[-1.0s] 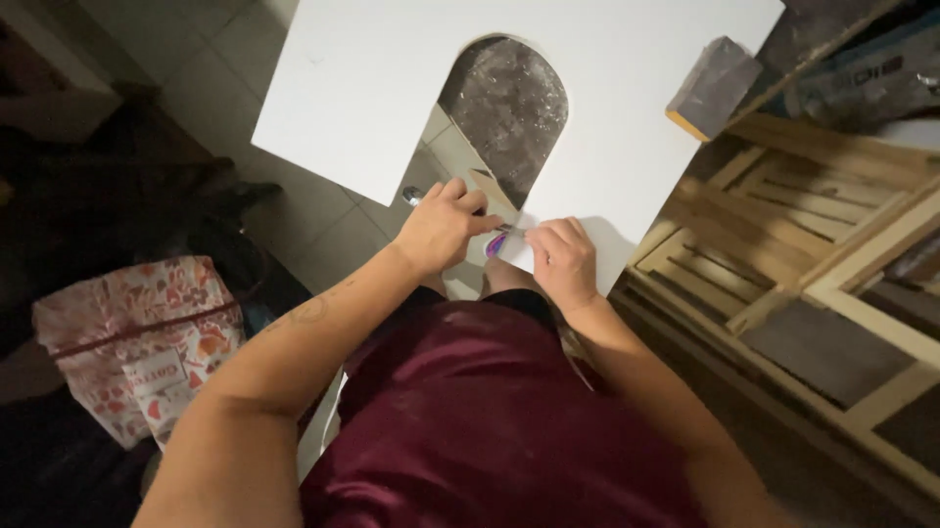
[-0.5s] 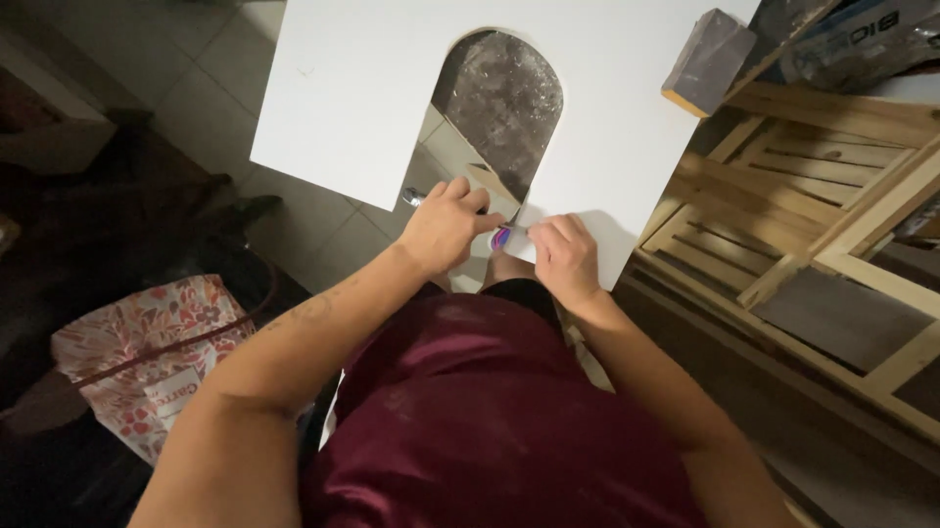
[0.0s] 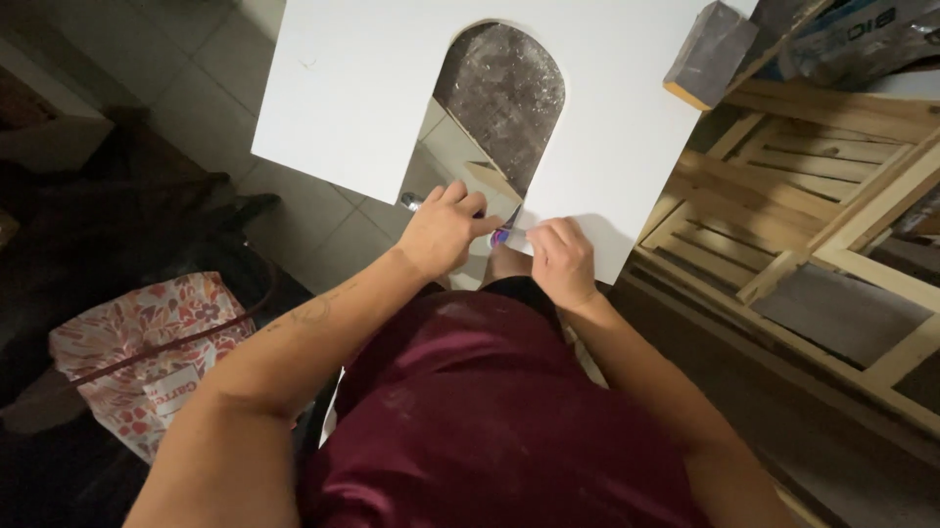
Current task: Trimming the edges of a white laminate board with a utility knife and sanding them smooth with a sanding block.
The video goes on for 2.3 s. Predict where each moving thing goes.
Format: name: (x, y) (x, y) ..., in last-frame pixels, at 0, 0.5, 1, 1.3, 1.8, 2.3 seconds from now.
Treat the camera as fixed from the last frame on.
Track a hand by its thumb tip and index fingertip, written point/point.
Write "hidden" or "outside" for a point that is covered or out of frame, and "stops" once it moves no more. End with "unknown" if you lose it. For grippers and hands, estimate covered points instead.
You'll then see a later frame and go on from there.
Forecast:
utility knife: (458, 216) (451, 231) (469, 237) (465, 236) (468, 230) (466, 241)
thin white edge banding strip: hidden (513, 252) (506, 222) (495, 234) (502, 231) (503, 245)
left hand: (476, 227)/(494, 228) (470, 246)/(487, 246) (486, 244)/(493, 225) (486, 249)/(497, 233) (486, 238)/(499, 229) (479, 248)/(496, 241)
right hand: (534, 231)/(532, 240) (526, 250)/(526, 259) (512, 220)/(513, 215) (508, 230)/(516, 239) (518, 230)/(524, 241) (516, 244)/(521, 251)

